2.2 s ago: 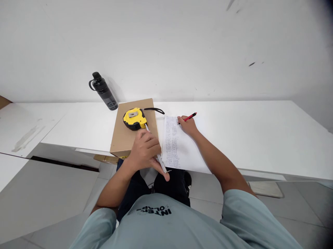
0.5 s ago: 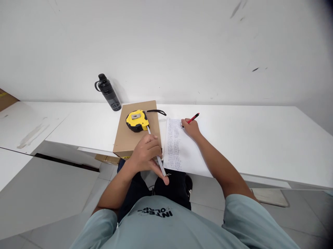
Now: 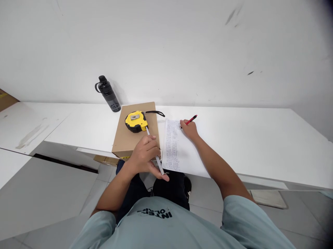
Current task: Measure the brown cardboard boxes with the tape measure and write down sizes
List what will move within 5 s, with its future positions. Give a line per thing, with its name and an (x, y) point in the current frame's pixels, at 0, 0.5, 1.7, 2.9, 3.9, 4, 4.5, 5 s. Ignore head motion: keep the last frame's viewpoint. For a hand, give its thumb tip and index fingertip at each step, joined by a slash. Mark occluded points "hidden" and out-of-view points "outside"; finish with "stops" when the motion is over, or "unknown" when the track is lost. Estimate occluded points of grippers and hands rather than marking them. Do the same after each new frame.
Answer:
yellow and black tape measure: (136, 122) (135, 121) (128, 126) (148, 130) (178, 132) (180, 132) (180, 134) (182, 138)
brown cardboard box: (134, 131) (134, 131) (135, 142) (133, 143) (140, 136) stops
red and black pen: (189, 121) (190, 120) (168, 134) stops
left hand: (171, 186)/(158, 158) (170, 183)/(158, 157) (103, 174)/(103, 166) (111, 159)/(104, 145) (125, 146)/(124, 137) stops
right hand: (180, 120)/(183, 127) (181, 119)/(182, 127) (133, 106)/(137, 110) (146, 129)/(149, 116) (179, 131)/(186, 119) (181, 130)/(187, 118) (184, 133)/(188, 122) (181, 146)/(189, 124)

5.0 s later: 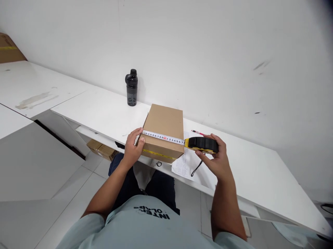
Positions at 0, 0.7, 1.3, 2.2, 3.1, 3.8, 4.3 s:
yellow and black tape measure: (201, 145) (213, 135) (202, 140) (194, 132) (221, 157) (220, 157) (218, 155)
brown cardboard box: (163, 133) (166, 135) (173, 144) (170, 136) (175, 135) stops
left hand: (142, 138)/(143, 129) (151, 144)/(146, 129) (164, 136)/(167, 132) (157, 128)/(159, 122) (158, 127)/(161, 122) (161, 110)/(155, 117) (161, 109)/(155, 117)
right hand: (196, 152)/(209, 135) (204, 134)/(223, 128) (194, 140)/(208, 130) (189, 133)/(198, 122) (215, 159)/(226, 146) (215, 159)/(226, 147) (210, 156)/(221, 144)

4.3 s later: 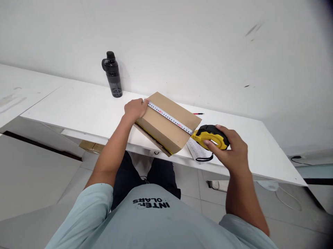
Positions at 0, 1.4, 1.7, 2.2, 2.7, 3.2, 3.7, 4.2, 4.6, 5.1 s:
yellow and black tape measure: (211, 138) (213, 138) (221, 137) (203, 140) (219, 153) (202, 146) (198, 144) (181, 132) (184, 138) (182, 139)
brown cardboard box: (166, 124) (168, 126) (168, 131) (164, 140) (153, 132) (148, 130) (148, 128) (148, 127) (151, 130) (149, 131)
left hand: (148, 98)/(144, 108) (147, 101)/(141, 106) (144, 112)/(136, 118) (142, 118)/(135, 109) (156, 115)/(144, 98) (152, 113)/(149, 100) (151, 112)/(150, 101) (150, 111)/(150, 104) (149, 113)/(151, 104) (150, 114)/(150, 105)
right hand: (204, 140)/(213, 126) (205, 140)/(225, 127) (210, 137)/(232, 127) (196, 142)/(207, 131) (211, 149)/(221, 138) (197, 145)/(203, 136) (193, 145)/(196, 139) (178, 130)/(183, 123) (177, 137)/(184, 128) (180, 138)/(184, 132)

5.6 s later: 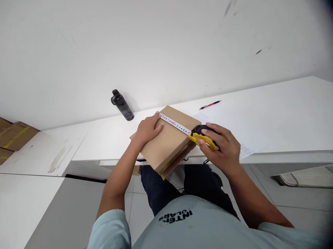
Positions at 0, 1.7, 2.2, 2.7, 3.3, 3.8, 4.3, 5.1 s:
yellow and black tape measure: (204, 138) (287, 123) (267, 120) (253, 118) (243, 111) stops
brown cardboard box: (165, 141) (145, 116) stops
red and black pen: (210, 104) (210, 104) (210, 104) (210, 104) (207, 105) (195, 108) (203, 110) (200, 114)
white sheet of paper with handwriting: (226, 130) (223, 131) (208, 133) (210, 130) (209, 136) (209, 136) (204, 140) (199, 142)
left hand: (162, 124)/(160, 115) (211, 138)/(205, 131) (191, 129)/(188, 124) (179, 115)/(177, 115) (183, 116)/(181, 114) stops
right hand: (200, 138)/(202, 132) (298, 120)/(300, 120) unknown

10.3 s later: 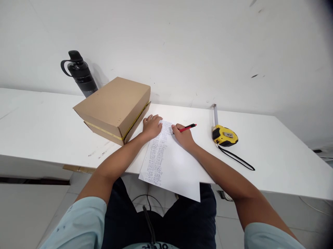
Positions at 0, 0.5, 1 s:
red and black pen: (185, 129) (177, 125) (171, 121)
right hand: (170, 125)/(178, 133) (184, 124)/(183, 115) (207, 117)/(215, 117)

